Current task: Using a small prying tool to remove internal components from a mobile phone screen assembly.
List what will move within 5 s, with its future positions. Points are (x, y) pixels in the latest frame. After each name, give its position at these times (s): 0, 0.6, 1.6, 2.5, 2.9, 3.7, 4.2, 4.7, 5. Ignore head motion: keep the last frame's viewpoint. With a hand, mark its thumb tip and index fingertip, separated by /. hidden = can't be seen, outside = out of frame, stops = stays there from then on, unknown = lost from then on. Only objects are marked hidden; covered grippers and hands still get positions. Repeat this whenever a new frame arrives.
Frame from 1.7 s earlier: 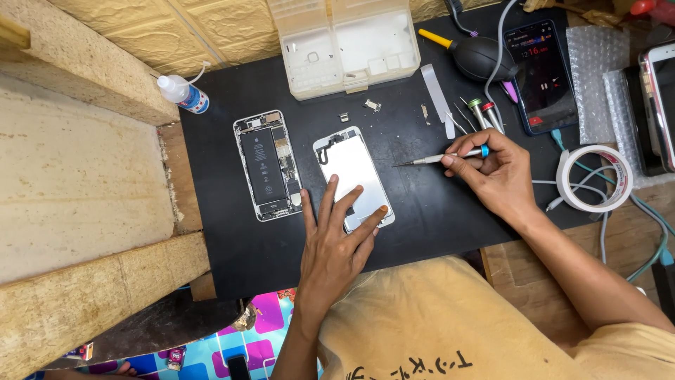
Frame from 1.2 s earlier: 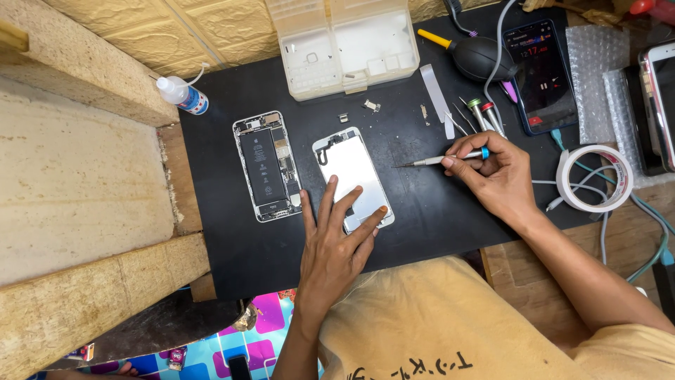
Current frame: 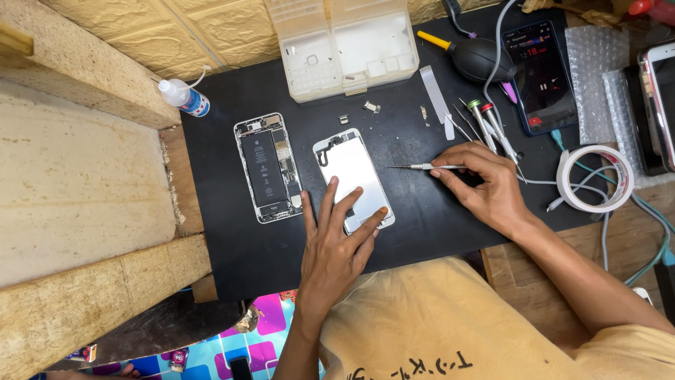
silver precision screwdriver with blue cap: (435, 167) (435, 167) (436, 167) (436, 170) (432, 183) (430, 183) stops
right hand: (434, 168)/(432, 166) (433, 169)/(432, 169) (434, 169)/(433, 169) (435, 172)/(433, 170) (432, 185)/(429, 185) (430, 186)/(425, 185) (426, 184)/(423, 181) (422, 180)/(422, 176) (420, 179)/(424, 175)

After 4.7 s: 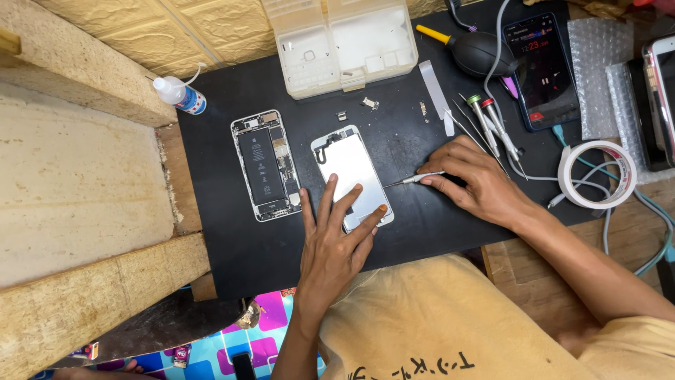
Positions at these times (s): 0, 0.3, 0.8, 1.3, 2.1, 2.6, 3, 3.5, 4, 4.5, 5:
silver precision screwdriver with blue cap: (428, 176) (429, 175) (427, 175) (427, 173) (463, 148) (450, 108) (448, 106) (447, 106) (446, 106) (448, 108) (438, 124)
right hand: (420, 178)/(420, 173) (418, 176)/(422, 172) (418, 172)/(427, 172) (417, 173)/(427, 173) (448, 155)/(450, 150) (435, 113)/(478, 70) (434, 109)/(476, 69) (434, 108)/(475, 68) (432, 109)/(473, 69) (437, 108)/(481, 68) (442, 119)/(472, 82)

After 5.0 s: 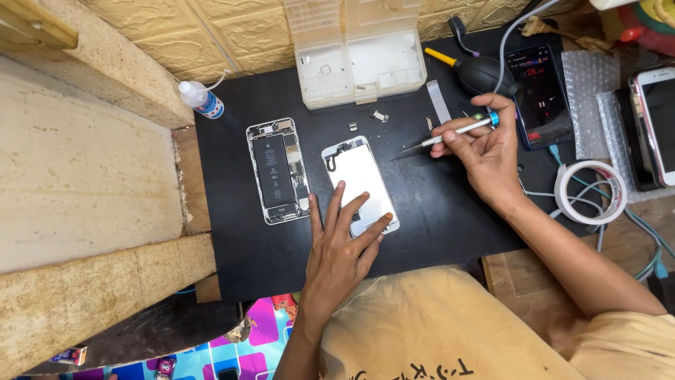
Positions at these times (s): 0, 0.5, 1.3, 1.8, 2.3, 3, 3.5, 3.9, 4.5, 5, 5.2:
silver precision screwdriver with blue cap: (445, 137) (443, 147) (445, 147) (445, 147) (441, 147) (435, 157) (433, 162) stops
right hand: (449, 132)/(477, 99) (444, 145)/(465, 123) (445, 145)/(465, 123) (444, 145)/(464, 123) (448, 143)/(468, 133) (438, 163)/(447, 157) (431, 163)/(425, 157) (427, 166)/(424, 162) stops

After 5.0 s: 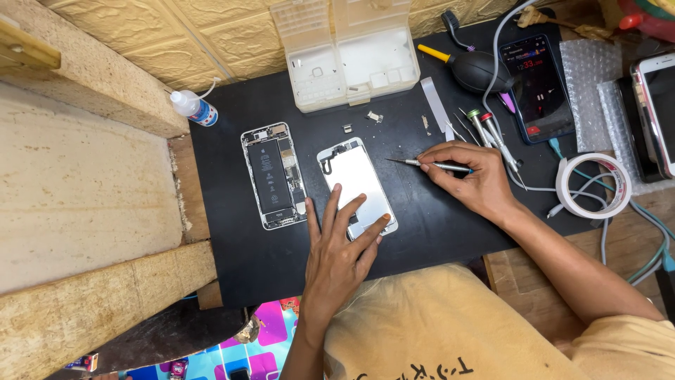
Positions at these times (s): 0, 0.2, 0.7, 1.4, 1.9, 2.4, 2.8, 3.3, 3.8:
right hand: (423, 165)/(420, 162) (423, 165)/(421, 163) (423, 165)/(421, 163) (419, 170)/(418, 170) (412, 172)/(411, 172) (411, 171)/(410, 171) (412, 172)/(409, 171) (406, 165)/(404, 159) (403, 167)/(405, 160)

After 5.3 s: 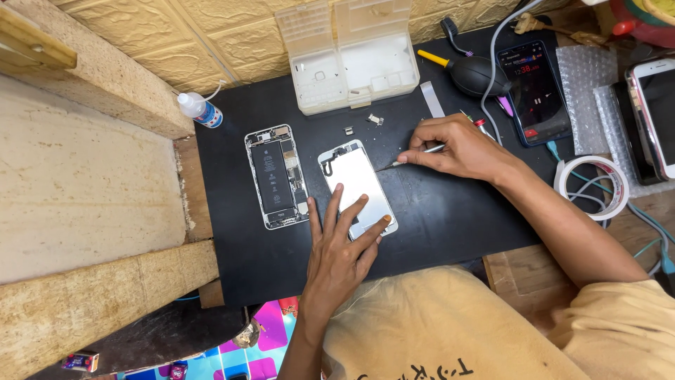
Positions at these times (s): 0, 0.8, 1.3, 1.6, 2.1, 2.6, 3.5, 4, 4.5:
silver precision screwdriver with blue cap: (419, 155) (418, 156) (420, 157) (420, 156) (419, 155) (422, 166) stops
left hand: (380, 237)/(391, 222) (380, 237)/(391, 222) (381, 237)/(391, 221) (381, 237)/(391, 221) (381, 237)/(392, 222) (361, 239)/(385, 225) (382, 235)/(386, 223) stops
right hand: (399, 159)/(413, 160) (402, 166)/(408, 158) (402, 164)/(410, 155) (400, 166)/(409, 157) (403, 167)/(409, 161) (407, 177)/(410, 169) stops

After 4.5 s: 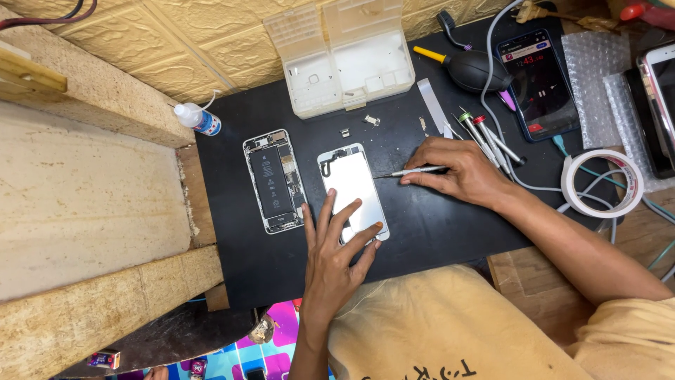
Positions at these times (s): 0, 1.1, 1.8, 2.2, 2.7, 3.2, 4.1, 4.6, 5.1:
silver precision screwdriver with blue cap: (418, 170) (417, 168) (402, 154) (366, 151) (379, 162) (417, 173) (388, 190) (392, 194) (437, 159)
white phone screen assembly: (353, 193) (352, 194) (348, 199) (347, 202) (352, 217) (367, 236) (366, 217) (358, 205) (352, 204)
left hand: (378, 240)/(382, 228) (377, 240)/(383, 229) (375, 246)/(377, 229) (371, 246)/(366, 221) (359, 265)/(345, 242) (363, 279)/(329, 234) (359, 257)/(327, 222) (361, 243)/(335, 220) (361, 231)/(328, 202)
right hand: (404, 185)/(403, 173) (399, 180)/(398, 168) (382, 171)/(383, 162) (359, 167)/(355, 149) (373, 171)/(363, 163) (409, 182)/(440, 189) (380, 236)/(392, 189) (382, 215)/(402, 210) (445, 162)/(433, 177)

